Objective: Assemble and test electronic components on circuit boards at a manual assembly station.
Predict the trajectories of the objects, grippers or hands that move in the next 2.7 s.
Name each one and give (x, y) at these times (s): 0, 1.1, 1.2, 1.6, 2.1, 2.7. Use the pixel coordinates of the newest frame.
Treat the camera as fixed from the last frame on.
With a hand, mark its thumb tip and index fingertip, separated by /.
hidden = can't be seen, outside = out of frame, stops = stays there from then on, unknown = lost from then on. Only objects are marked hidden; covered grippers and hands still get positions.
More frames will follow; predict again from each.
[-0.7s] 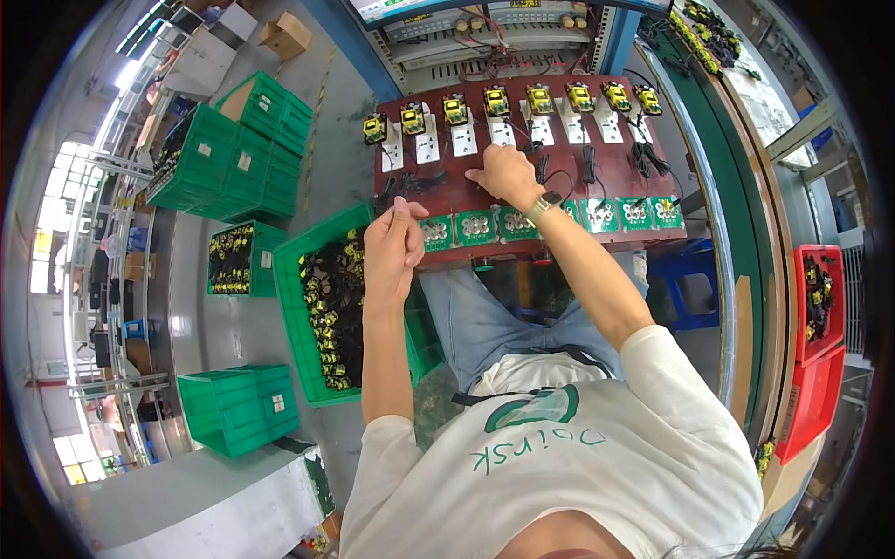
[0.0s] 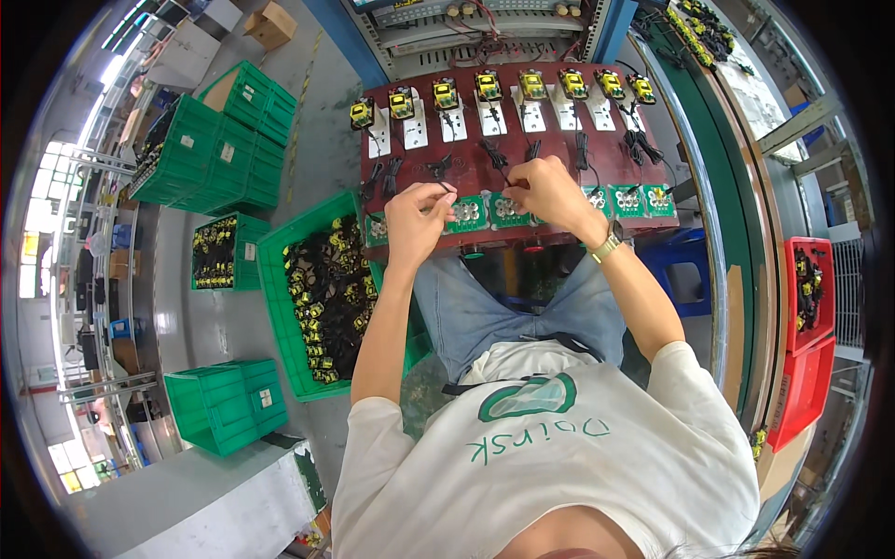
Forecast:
left hand: (451, 201)/(452, 196) (464, 263)/(450, 252) (467, 271)/(453, 261) (466, 263)/(453, 263) (524, 245)/(513, 242) (547, 195)/(544, 195)
right hand: (515, 196)/(522, 197) (562, 298)/(561, 293) (566, 312)/(566, 308) (583, 309)/(583, 307) (603, 238)/(601, 237) (592, 201)/(597, 194)

